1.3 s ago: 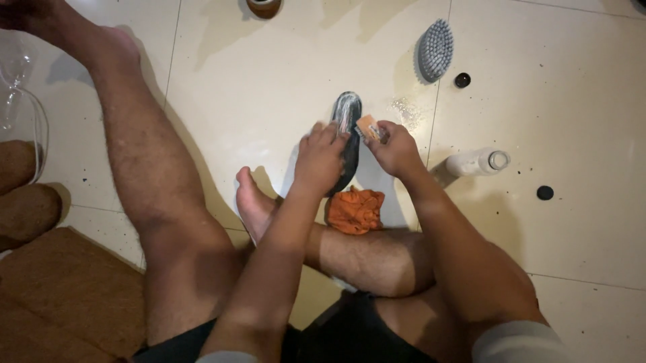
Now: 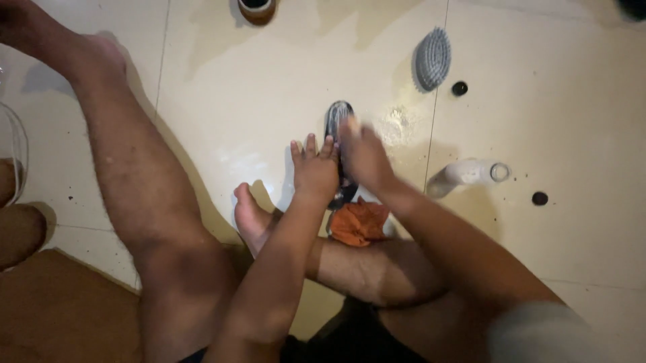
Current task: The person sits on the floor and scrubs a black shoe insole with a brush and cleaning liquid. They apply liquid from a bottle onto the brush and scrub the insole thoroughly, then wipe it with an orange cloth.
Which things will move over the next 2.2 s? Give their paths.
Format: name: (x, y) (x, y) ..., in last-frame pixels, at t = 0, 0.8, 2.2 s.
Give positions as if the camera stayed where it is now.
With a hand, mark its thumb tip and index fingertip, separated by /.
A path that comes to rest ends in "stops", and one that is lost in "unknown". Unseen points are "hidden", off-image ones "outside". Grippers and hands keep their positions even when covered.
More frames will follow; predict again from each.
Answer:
black shoe insole: (341, 154) (341, 155) (341, 185)
small wooden scrub brush: (352, 129) (393, 162) (346, 173)
left hand: (334, 168)/(337, 145) (334, 109)/(341, 98) (334, 214)/(328, 211)
right hand: (344, 122)/(354, 116) (389, 162)/(396, 146) (348, 183)/(343, 162)

